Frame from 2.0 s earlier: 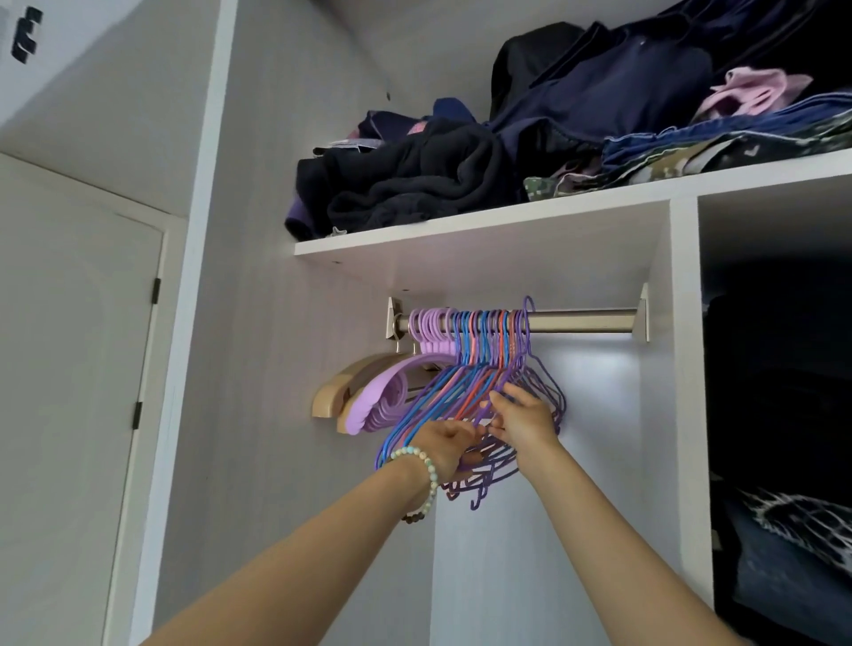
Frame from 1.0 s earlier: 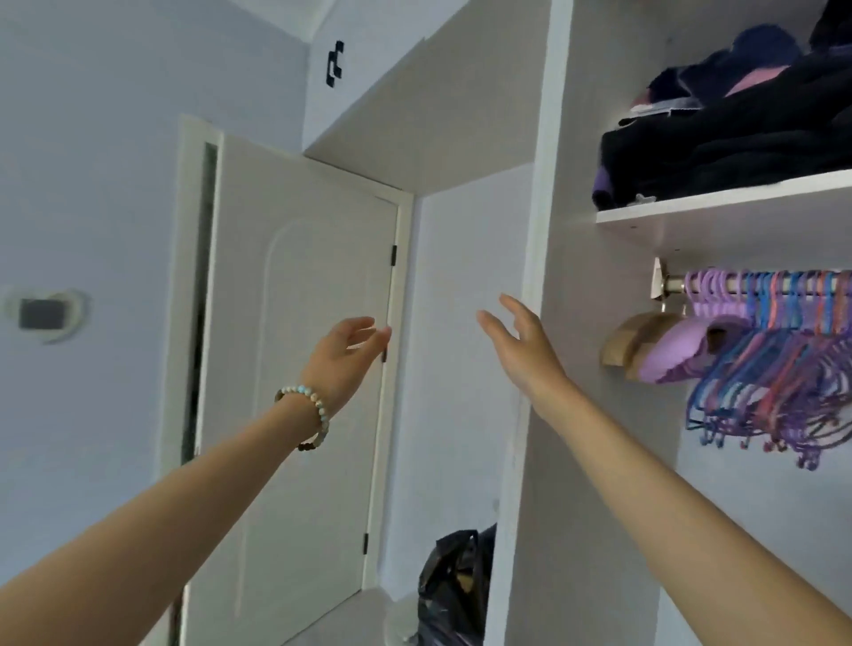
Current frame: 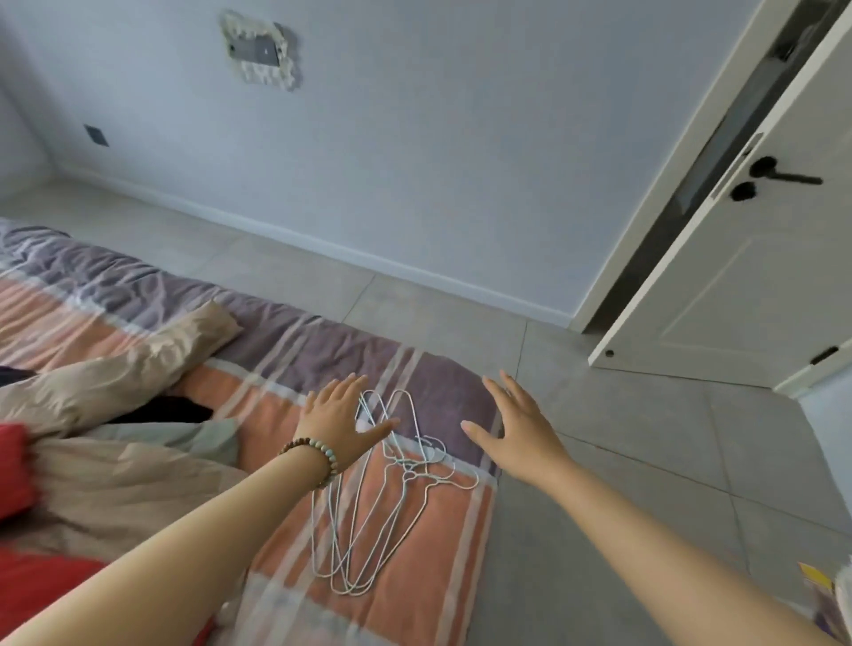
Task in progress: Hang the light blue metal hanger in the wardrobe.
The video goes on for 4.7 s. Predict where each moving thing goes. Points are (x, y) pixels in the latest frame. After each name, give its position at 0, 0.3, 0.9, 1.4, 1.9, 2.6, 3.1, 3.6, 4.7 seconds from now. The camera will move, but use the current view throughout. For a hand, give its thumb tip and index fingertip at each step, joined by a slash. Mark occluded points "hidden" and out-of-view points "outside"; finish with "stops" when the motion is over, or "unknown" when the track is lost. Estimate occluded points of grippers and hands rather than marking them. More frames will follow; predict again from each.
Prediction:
light blue metal hanger: (370, 482) (370, 482) (370, 482) (361, 456) (602, 287) hidden hidden hidden hidden
left hand: (397, 414)/(365, 367) (341, 493)/(312, 458) (330, 524)/(312, 513) (317, 510)/(325, 502) (528, 296)/(534, 340) unknown
right hand: (462, 418)/(484, 370) (405, 496)/(423, 456) (356, 522)/(369, 514) (360, 511)/(363, 514) (570, 336)/(577, 341) unknown

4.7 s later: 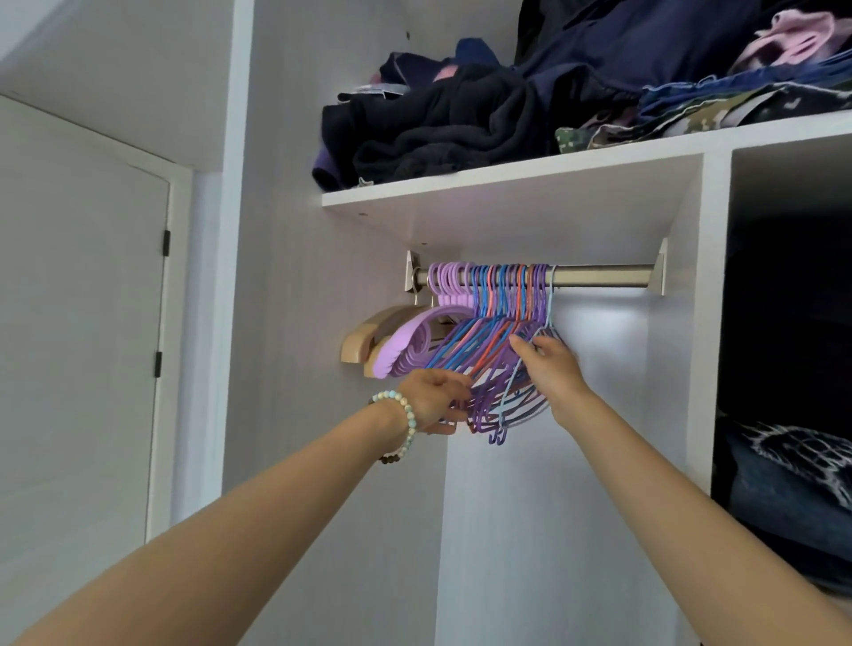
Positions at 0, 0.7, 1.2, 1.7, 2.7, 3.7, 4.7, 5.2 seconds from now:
left hand: (467, 391)/(477, 388) outside unknown
right hand: (511, 332)/(517, 344) outside unknown

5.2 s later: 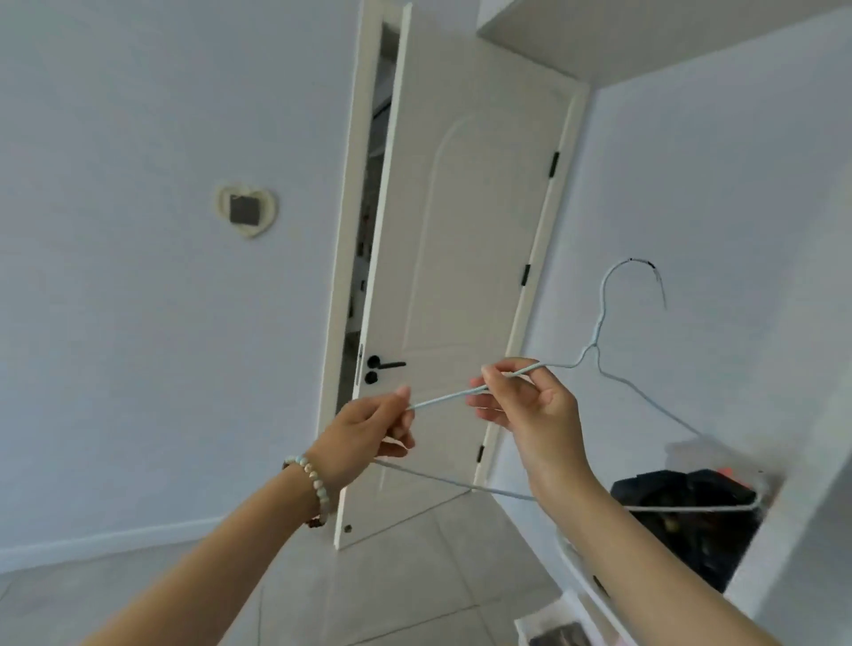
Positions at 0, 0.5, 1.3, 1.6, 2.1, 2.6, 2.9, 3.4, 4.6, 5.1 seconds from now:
light blue metal hanger: (579, 433) outside outside outside outside hidden hidden hidden hidden hidden
left hand: (407, 383)/(407, 428) outside outside outside outside outside/(834, 234) (479, 307)/(447, 288) outside outside outside
right hand: (488, 369)/(489, 371) outside outside outside outside outside (561, 296)/(563, 268) (120, 581)/(159, 530) outside outside

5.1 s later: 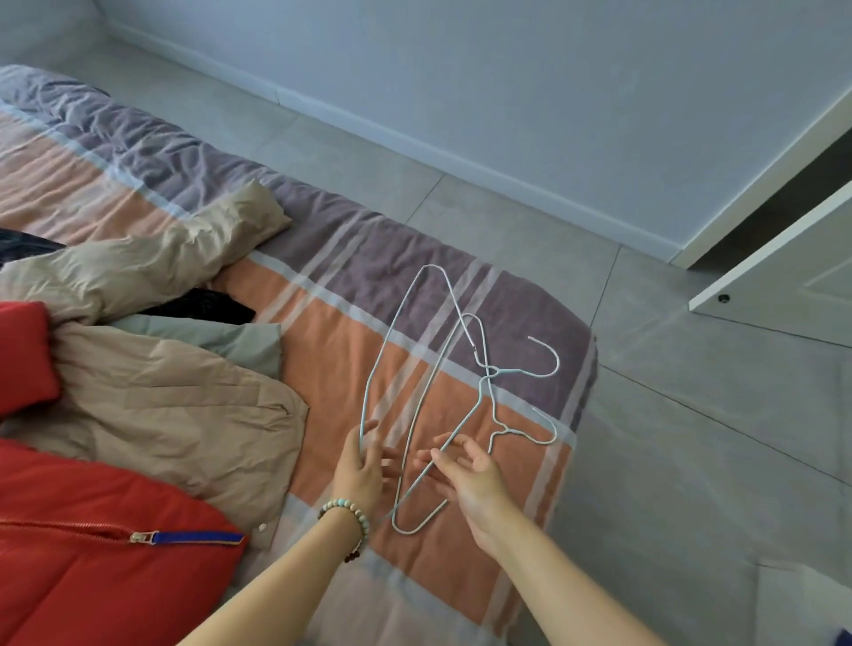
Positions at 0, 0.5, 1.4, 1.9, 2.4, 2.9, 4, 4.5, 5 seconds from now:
light blue metal hanger: (423, 380) outside hidden hidden hidden hidden hidden hidden hidden
left hand: (377, 432)/(385, 422) outside unknown
right hand: (432, 453)/(433, 446) outside unknown

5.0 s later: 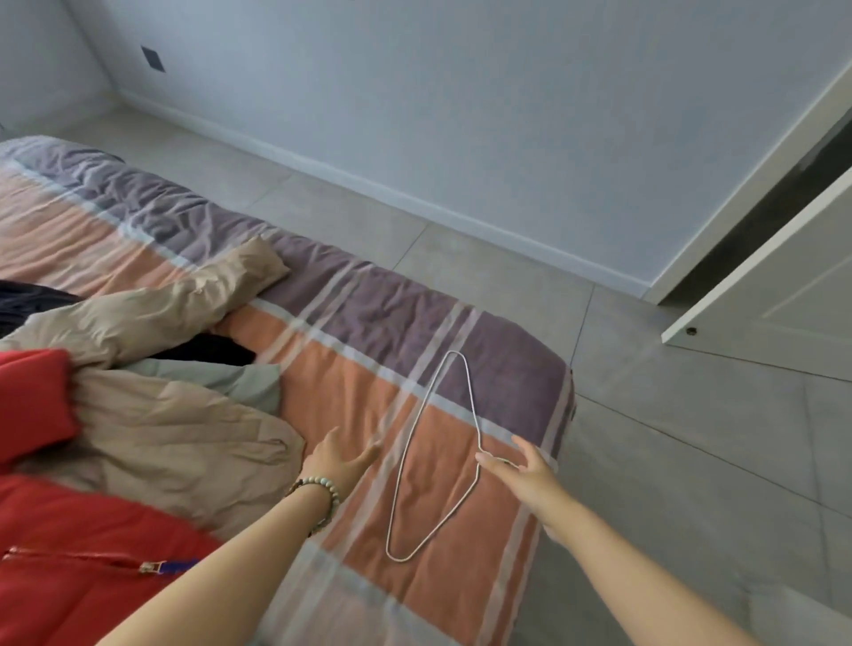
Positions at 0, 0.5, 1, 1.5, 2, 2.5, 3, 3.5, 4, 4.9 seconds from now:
pale blue-white metal hanger: (437, 456) (440, 452) (467, 421) outside hidden hidden hidden hidden hidden hidden
left hand: (382, 441)/(336, 423) (407, 488)/(391, 495) (423, 454)/(433, 457) outside unknown
right hand: (474, 455)/(504, 433) (451, 521)/(467, 513) (476, 476)/(476, 468) outside unknown

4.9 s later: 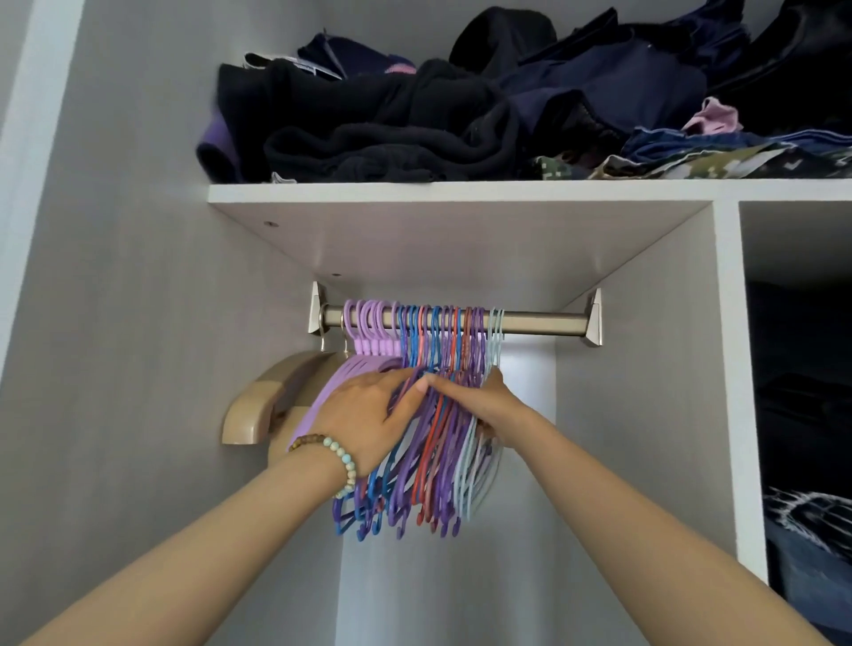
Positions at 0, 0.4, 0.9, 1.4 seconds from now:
left hand: (426, 380)/(420, 360) (425, 389)/(409, 360) (411, 398)/(397, 361) (408, 406)/(395, 364)
right hand: (423, 375)/(466, 366) (414, 396)/(430, 379) (423, 342)/(418, 307) (392, 330)/(386, 300)

